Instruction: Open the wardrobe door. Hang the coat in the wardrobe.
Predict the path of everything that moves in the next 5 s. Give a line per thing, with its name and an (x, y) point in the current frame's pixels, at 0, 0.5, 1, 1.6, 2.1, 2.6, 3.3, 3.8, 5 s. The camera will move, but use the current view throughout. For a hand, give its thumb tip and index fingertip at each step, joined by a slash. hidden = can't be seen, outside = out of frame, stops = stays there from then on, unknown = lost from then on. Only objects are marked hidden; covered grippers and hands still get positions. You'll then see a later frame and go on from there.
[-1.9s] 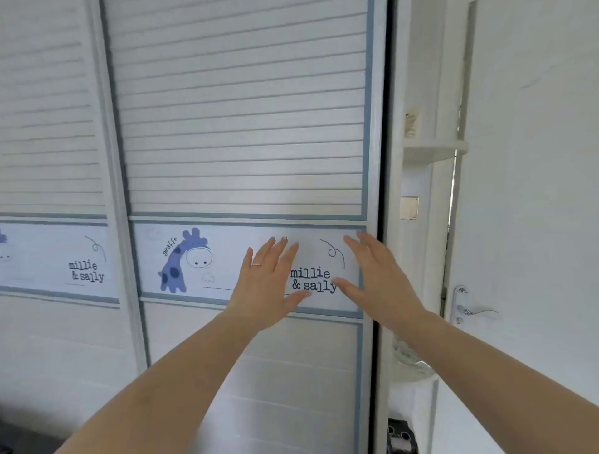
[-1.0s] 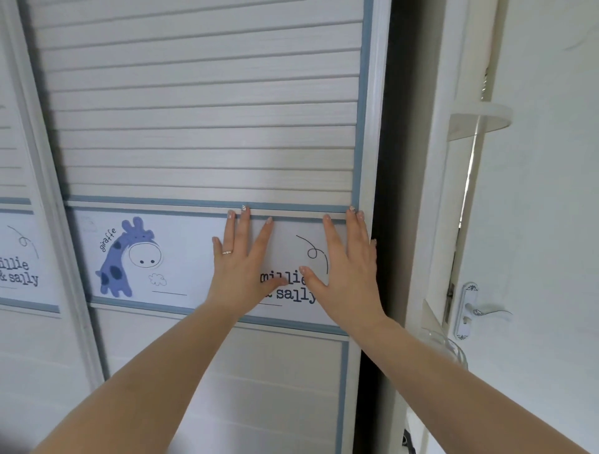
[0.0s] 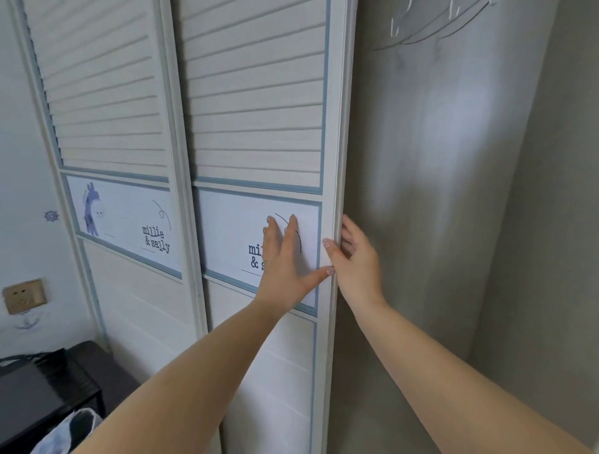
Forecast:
white sliding wardrobe door with giraffe panel: (262, 206) (233, 198) (217, 194) (213, 196) (220, 197) (220, 197) hidden hidden hidden
left hand: (335, 265)/(292, 212) (259, 245)/(212, 205) (219, 235)/(156, 208) (200, 229)/(160, 206) (195, 227)/(162, 208) (91, 309)/(69, 292) unknown
right hand: (325, 242)/(338, 215) (255, 227)/(265, 209) (211, 218)/(227, 203) (198, 214)/(209, 201) (199, 213)/(213, 196) (118, 287)/(127, 258) unknown

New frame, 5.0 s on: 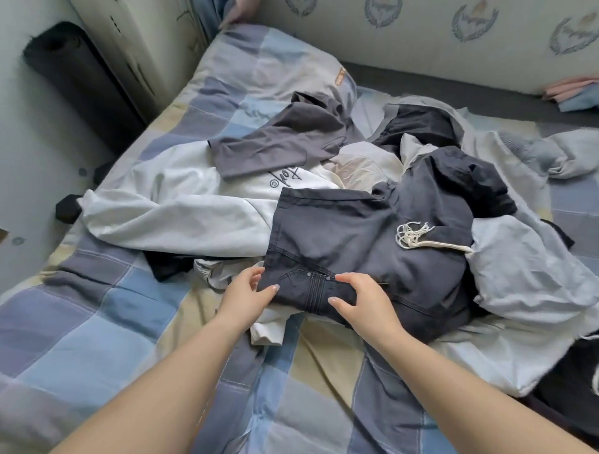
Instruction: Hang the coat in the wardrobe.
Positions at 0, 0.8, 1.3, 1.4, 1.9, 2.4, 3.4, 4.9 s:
dark gray drawstring shorts: (384, 248) (380, 250) (377, 248) (382, 244) (382, 212) (375, 242) outside (566, 328)
light beige-gray zip-up coat: (363, 167) (363, 167) (363, 167) (363, 167) (363, 167) (363, 167) (363, 167) (381, 229)
left hand: (277, 285)/(265, 268) (287, 286)/(281, 290) (288, 256)/(286, 273) (303, 257)/(297, 264) (371, 259)/(379, 270) (426, 128)/(442, 144) unknown
right hand: (329, 297)/(334, 274) (301, 305)/(303, 268) (330, 287)/(317, 275) (339, 270)/(328, 264) (355, 184)/(347, 187) (383, 300)/(472, 238) unknown

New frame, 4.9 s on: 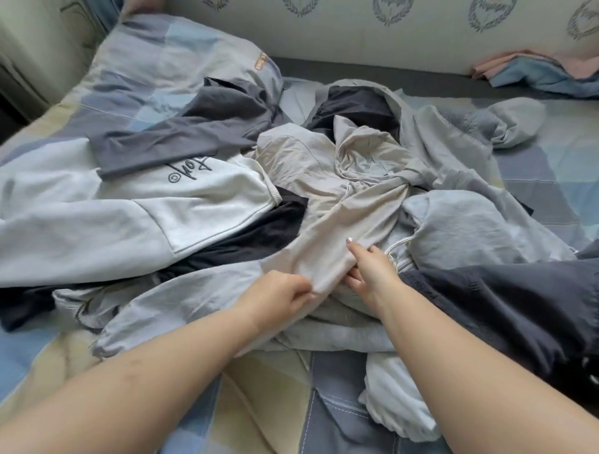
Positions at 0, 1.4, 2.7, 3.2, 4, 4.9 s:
light beige-gray zip-up coat: (323, 220) (346, 281) hidden hidden hidden hidden
left hand: (315, 292)/(306, 298) (338, 257)/(343, 226) unknown
right hand: (345, 241)/(348, 245) (400, 283)/(430, 261) unknown

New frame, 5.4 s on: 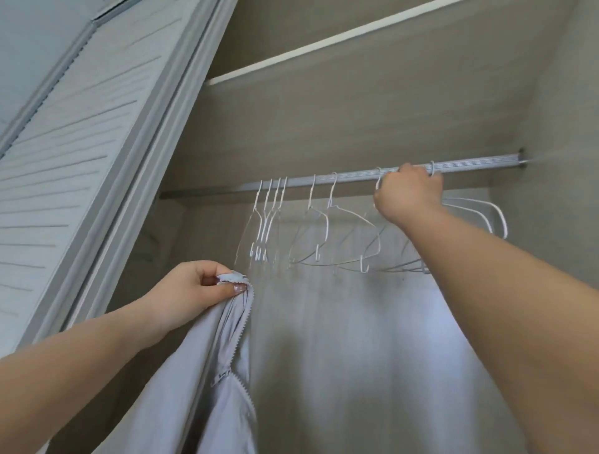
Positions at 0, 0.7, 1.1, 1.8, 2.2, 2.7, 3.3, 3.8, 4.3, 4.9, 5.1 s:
light beige-gray zip-up coat: (201, 388) (283, 387) outside outside hidden hidden hidden hidden hidden hidden hidden
white wire hanger: (459, 220) (452, 204) (512, 226) outside outside outside outside outside outside outside outside
left hand: (243, 286)/(245, 287) (294, 283)/(294, 284) (320, 319)/(320, 317) outside outside outside outside outside outside outside outside
right hand: (386, 187)/(391, 182) (464, 176)/(460, 182) (514, 255)/(499, 227) unknown

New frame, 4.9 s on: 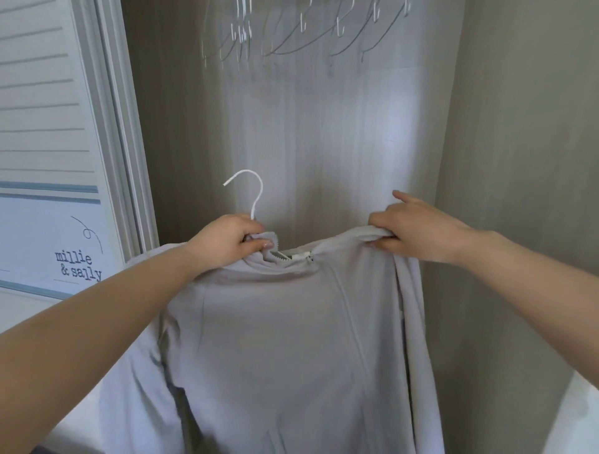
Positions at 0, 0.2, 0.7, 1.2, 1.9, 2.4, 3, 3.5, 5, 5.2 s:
light beige-gray zip-up coat: (281, 342) (288, 341) (263, 320) (242, 319) (232, 335) (262, 338) (303, 336) (311, 316) (479, 245) (483, 221)
white wire hanger: (260, 262) (270, 247) (287, 223) (260, 209) (210, 232) (231, 247) (289, 240) (310, 209) (470, 137) (482, 105)
left hand: (268, 243)/(248, 248) (291, 212)/(268, 221) (302, 189)/(304, 190) (280, 174)/(281, 179) (230, 199)/(221, 205) (253, 221)/(249, 225) (291, 209)/(298, 208) (255, 212)/(264, 211) (431, 211)/(443, 193) (438, 164)/(445, 146)
right hand: (366, 238)/(381, 233) (343, 254)/(345, 248) (353, 210)/(348, 215) (300, 318)/(297, 284) (361, 291)/(374, 290) (382, 276)/(408, 268) (368, 228)/(368, 233) (386, 221)/(383, 228) (486, 108)/(481, 124) (488, 86)/(479, 101)

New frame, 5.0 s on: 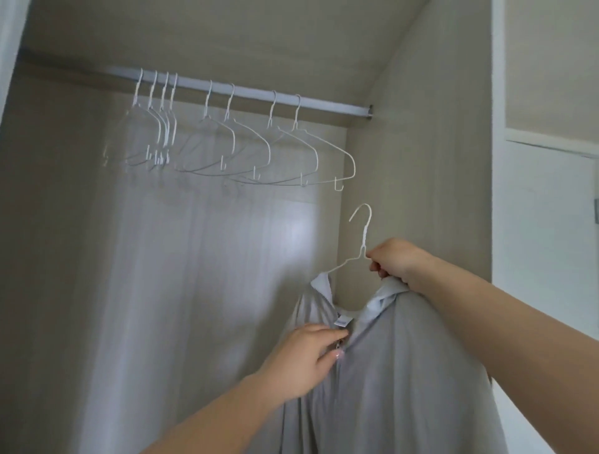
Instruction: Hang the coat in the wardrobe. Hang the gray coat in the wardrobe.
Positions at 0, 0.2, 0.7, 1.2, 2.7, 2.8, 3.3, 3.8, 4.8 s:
light beige-gray zip-up coat: (384, 379) (382, 349) (363, 270) (356, 219) (448, 308) (448, 308) hidden hidden hidden
white wire hanger: (367, 281) (372, 254) (367, 192) (353, 144) (417, 131) hidden hidden hidden hidden
left hand: (342, 347)/(350, 326) (344, 299)/(347, 281) (347, 202)/(334, 174) (340, 181)/(335, 152) (176, 303)/(176, 290) (88, 384)/(89, 362) unknown
right hand: (373, 255)/(373, 270) (373, 238)/(368, 248) (376, 178)/(367, 176) (357, 131)/(354, 131) (247, 252)/(249, 231) (205, 292)/(209, 264) unknown

